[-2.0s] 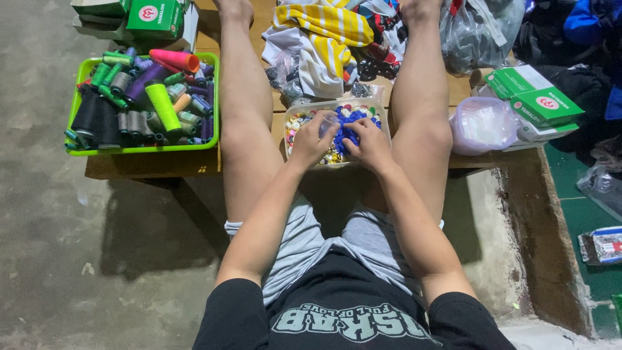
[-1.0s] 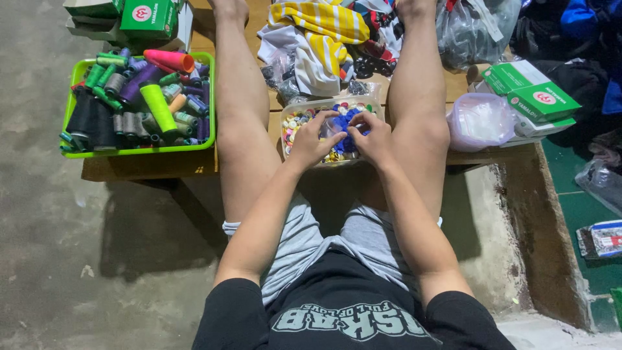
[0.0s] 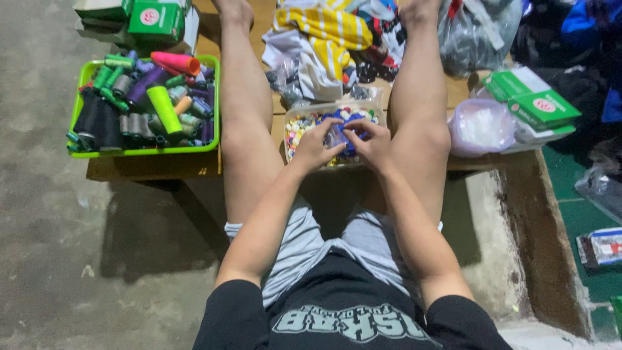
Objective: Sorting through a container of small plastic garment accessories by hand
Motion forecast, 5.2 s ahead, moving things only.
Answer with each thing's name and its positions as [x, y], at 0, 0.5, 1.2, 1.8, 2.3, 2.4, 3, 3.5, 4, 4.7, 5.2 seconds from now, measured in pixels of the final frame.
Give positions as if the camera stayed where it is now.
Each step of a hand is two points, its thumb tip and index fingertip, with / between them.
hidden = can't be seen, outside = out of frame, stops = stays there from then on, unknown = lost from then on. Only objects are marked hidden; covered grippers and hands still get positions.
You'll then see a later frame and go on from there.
small clear plastic bag with buttons: [334, 137] [335, 137] [327, 129] [327, 125] [325, 120] [325, 125] [327, 130] [327, 135] [326, 130] [333, 133] [325, 121]
left hand: [344, 147]/[343, 124] [344, 148]/[344, 122] [338, 141]/[336, 116] [341, 136]/[339, 111] [340, 130]/[340, 110] [336, 136]/[337, 113] [339, 141]/[337, 118] [336, 144]/[337, 123] [335, 142]/[334, 113] [340, 145]/[344, 121] [340, 127]/[336, 110]
right hand: [344, 130]/[344, 124] [342, 133]/[342, 127] [348, 142]/[347, 129] [351, 135]/[351, 132] [358, 137]/[354, 129] [358, 136]/[355, 128] [368, 192]/[364, 195] [363, 148]/[354, 143] [344, 124]/[347, 117] [345, 129]/[341, 124] [354, 121]/[346, 117]

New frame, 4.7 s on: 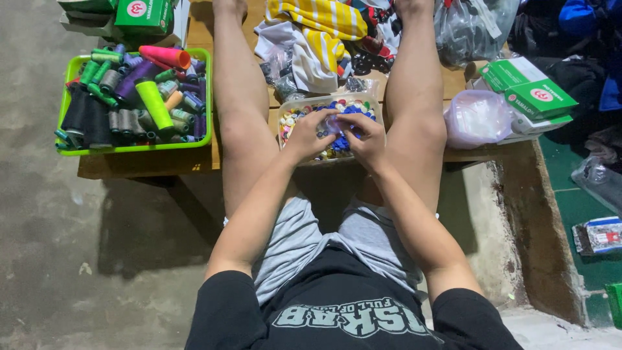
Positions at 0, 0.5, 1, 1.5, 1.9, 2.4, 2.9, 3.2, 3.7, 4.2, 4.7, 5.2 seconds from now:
small clear plastic bag with buttons: [328, 126] [320, 114] [318, 118] stops
left hand: [335, 138]/[339, 113] [334, 120]/[331, 102] [330, 127]/[328, 106] [333, 128]/[332, 106] [332, 128]/[331, 106] [331, 131]/[328, 109] [327, 133]/[326, 111] [328, 133]/[329, 112] [331, 135]/[330, 107] [334, 135]/[335, 104] [333, 133]/[331, 104] [329, 133]/[329, 108]
right hand: [340, 122]/[336, 117] [349, 113]/[341, 109] [340, 128]/[339, 123] [336, 131]/[337, 126] [341, 132]/[337, 126] [343, 118]/[344, 111] [345, 118]/[344, 110] [342, 117]/[341, 110] [344, 113]/[345, 104] [338, 113]/[340, 107] [340, 114]/[342, 103] [336, 134]/[336, 126]

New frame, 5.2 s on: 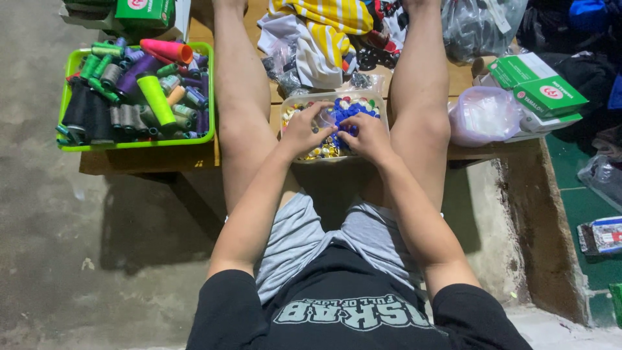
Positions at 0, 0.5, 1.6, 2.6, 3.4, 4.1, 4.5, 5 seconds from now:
small clear plastic bag with buttons: [325, 118] [325, 118] [325, 118] [332, 127] [331, 124] [334, 127] [321, 116] [322, 119]
right hand: [341, 132]/[341, 123] [343, 132]/[342, 126] [356, 116]/[352, 111] [342, 120]/[344, 115] [348, 113]/[347, 106] [343, 117]/[342, 116] [350, 122]/[351, 118] [345, 139]/[343, 130]

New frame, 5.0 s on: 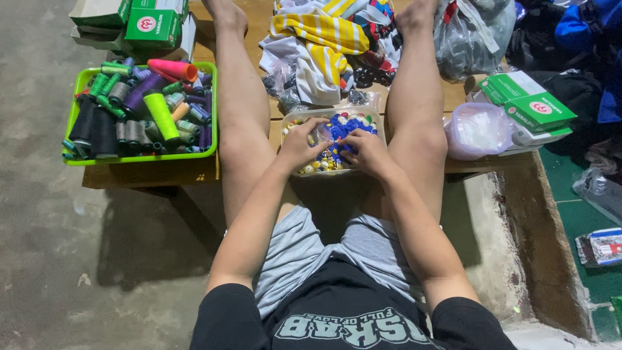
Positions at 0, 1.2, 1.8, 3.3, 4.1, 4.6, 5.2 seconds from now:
small clear plastic bag with buttons: [321, 134] [336, 141] [327, 139] [326, 136] [325, 133] [343, 137] [336, 149]
left hand: [329, 146]/[330, 121] [337, 155]/[339, 138] [337, 139]/[337, 146] [339, 141]/[336, 125] [331, 141]/[339, 118] [348, 148]/[352, 128] [342, 158]/[349, 137]
right hand: [342, 154]/[341, 145] [341, 118]/[337, 115] [324, 131]/[321, 127] [347, 140]/[343, 136] [356, 137]/[348, 132] [351, 140]/[347, 129] [345, 144]/[339, 140]

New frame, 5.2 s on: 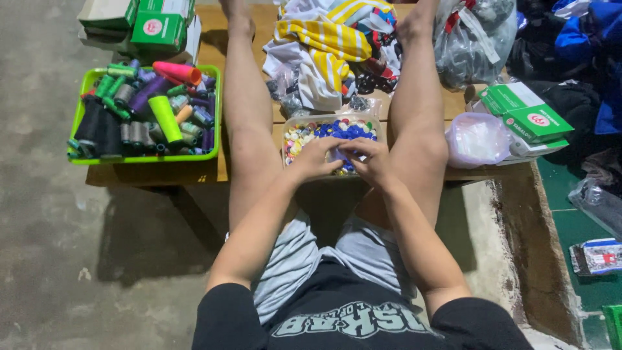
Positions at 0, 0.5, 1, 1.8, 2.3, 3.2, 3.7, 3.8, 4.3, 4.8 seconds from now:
small clear plastic bag with buttons: [336, 155] [340, 153] [339, 150] [332, 146] [332, 147] [331, 148] [332, 143] [331, 143] stops
right hand: [345, 151]/[339, 147] [352, 152]/[348, 146] [352, 146]/[347, 139] [358, 143]/[355, 132] [354, 143]/[350, 137] [339, 147]/[344, 132] [392, 105]/[391, 107] [380, 116]/[390, 108] [380, 106]/[390, 99] [397, 92]/[395, 93]

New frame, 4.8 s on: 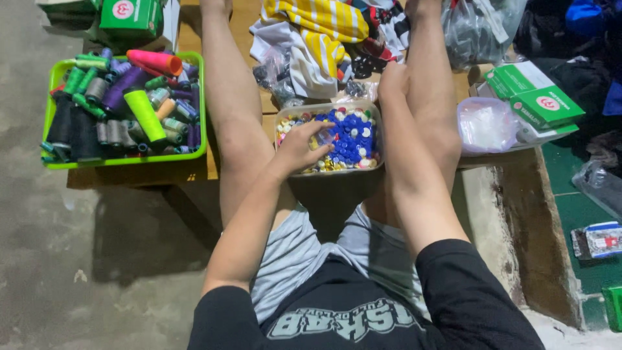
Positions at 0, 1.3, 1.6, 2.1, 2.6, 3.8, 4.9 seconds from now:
small clear plastic bag with buttons: [324, 137] [323, 131] [324, 131] [322, 128] [320, 122] [320, 133] [326, 130]
empty clear plastic bag: hidden [448, 87] [470, 110] [483, 112] stops
left hand: [331, 149]/[335, 126] [330, 142]/[335, 121] [331, 144]/[335, 121] [332, 136]/[333, 114] [335, 128]/[331, 105] [328, 142]/[332, 120] [334, 143]/[337, 118]
right hand: [396, 71]/[394, 72] [458, 81]/[456, 84] [465, 114]/[470, 111] [359, 128]/[356, 121] [338, 137]/[335, 128] [341, 126]/[340, 116] [343, 125]/[343, 117]

